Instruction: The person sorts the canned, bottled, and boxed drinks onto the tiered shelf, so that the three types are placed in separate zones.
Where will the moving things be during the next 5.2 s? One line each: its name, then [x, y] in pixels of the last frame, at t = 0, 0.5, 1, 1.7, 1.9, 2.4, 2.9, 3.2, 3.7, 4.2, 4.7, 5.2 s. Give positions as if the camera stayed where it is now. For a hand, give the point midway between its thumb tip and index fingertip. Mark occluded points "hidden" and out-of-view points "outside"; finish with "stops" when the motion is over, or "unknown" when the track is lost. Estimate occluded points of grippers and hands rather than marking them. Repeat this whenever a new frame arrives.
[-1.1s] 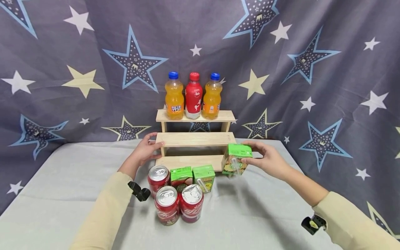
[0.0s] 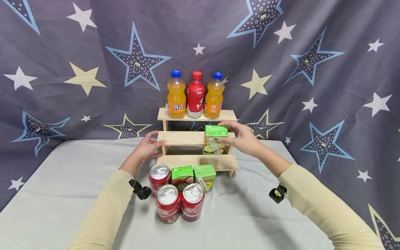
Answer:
green juice box with mixed fruit picture: [215, 140] [203, 138] [192, 134] [184, 129] [181, 128] [178, 126] stops
right hand: [214, 132] [202, 130] [190, 126] [182, 120] [180, 119] [177, 117] [177, 114] [178, 114] [186, 122] [192, 136] [199, 152] [206, 164]

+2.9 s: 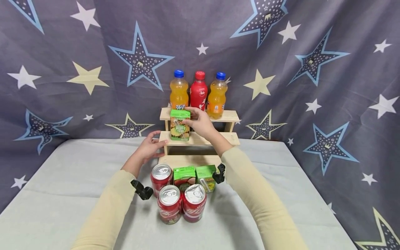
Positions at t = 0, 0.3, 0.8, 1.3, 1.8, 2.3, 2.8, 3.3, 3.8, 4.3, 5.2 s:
green juice box with yellow fruit and straw: [206, 178] [206, 178] [206, 178] [206, 178] [206, 178] [206, 178] [207, 179] [207, 179] [211, 177] [220, 173] [230, 162]
right hand: [180, 114] [181, 114] [188, 122] [194, 136] [201, 153] [208, 165] [209, 172] [207, 173] [211, 170] [222, 166] [233, 155]

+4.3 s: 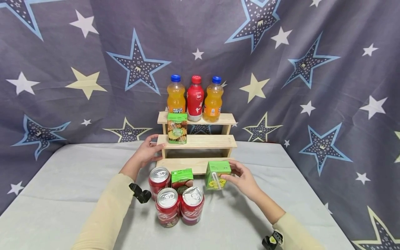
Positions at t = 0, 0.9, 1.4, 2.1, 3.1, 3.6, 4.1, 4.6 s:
green juice box with yellow fruit and straw: [217, 175] [227, 164] [226, 153] [223, 146] [216, 134] [210, 131] [205, 129] [201, 129]
right hand: [219, 168] [229, 157] [229, 146] [226, 138] [218, 127] [212, 124] [206, 122] [202, 120]

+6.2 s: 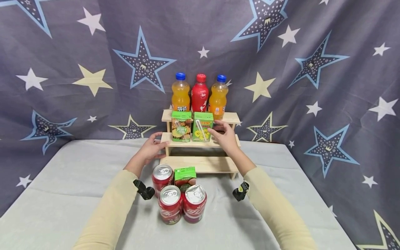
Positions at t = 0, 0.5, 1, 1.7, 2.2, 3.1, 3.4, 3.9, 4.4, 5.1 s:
green juice box with red apple picture: [185, 178] [185, 178] [185, 178] [185, 178] [185, 178] [186, 178] [190, 177] [200, 173] [210, 166] [224, 155]
right hand: [207, 125] [206, 135] [201, 148] [192, 162] [186, 172] [185, 172] [189, 169] [201, 163] [211, 157] [226, 146]

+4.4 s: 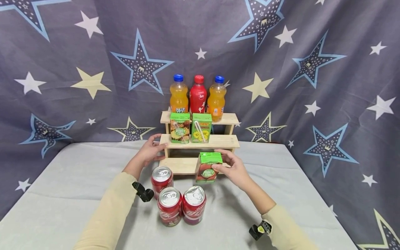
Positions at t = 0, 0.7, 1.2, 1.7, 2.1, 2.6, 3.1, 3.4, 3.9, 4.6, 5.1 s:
green juice box with red apple picture: [209, 167] [223, 155] [229, 146] [232, 137] [230, 133] [229, 131] [226, 130] [225, 129] stops
right hand: [210, 158] [225, 146] [233, 138] [235, 128] [232, 123] [231, 120] [229, 119] [227, 119] [224, 118] [227, 127] [221, 143]

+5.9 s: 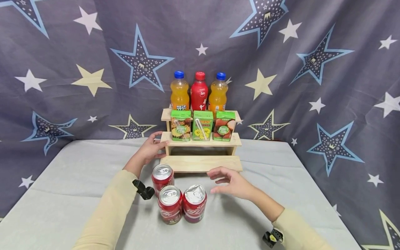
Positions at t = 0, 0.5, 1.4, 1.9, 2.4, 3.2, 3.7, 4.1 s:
red cola can with dented top: [194, 203] [194, 203] [195, 203] [198, 197] [200, 186] [195, 167] [189, 158] [183, 153]
right hand: [205, 181] [198, 196] [191, 199] [194, 193] [195, 183] [191, 162] [185, 153] [179, 148]

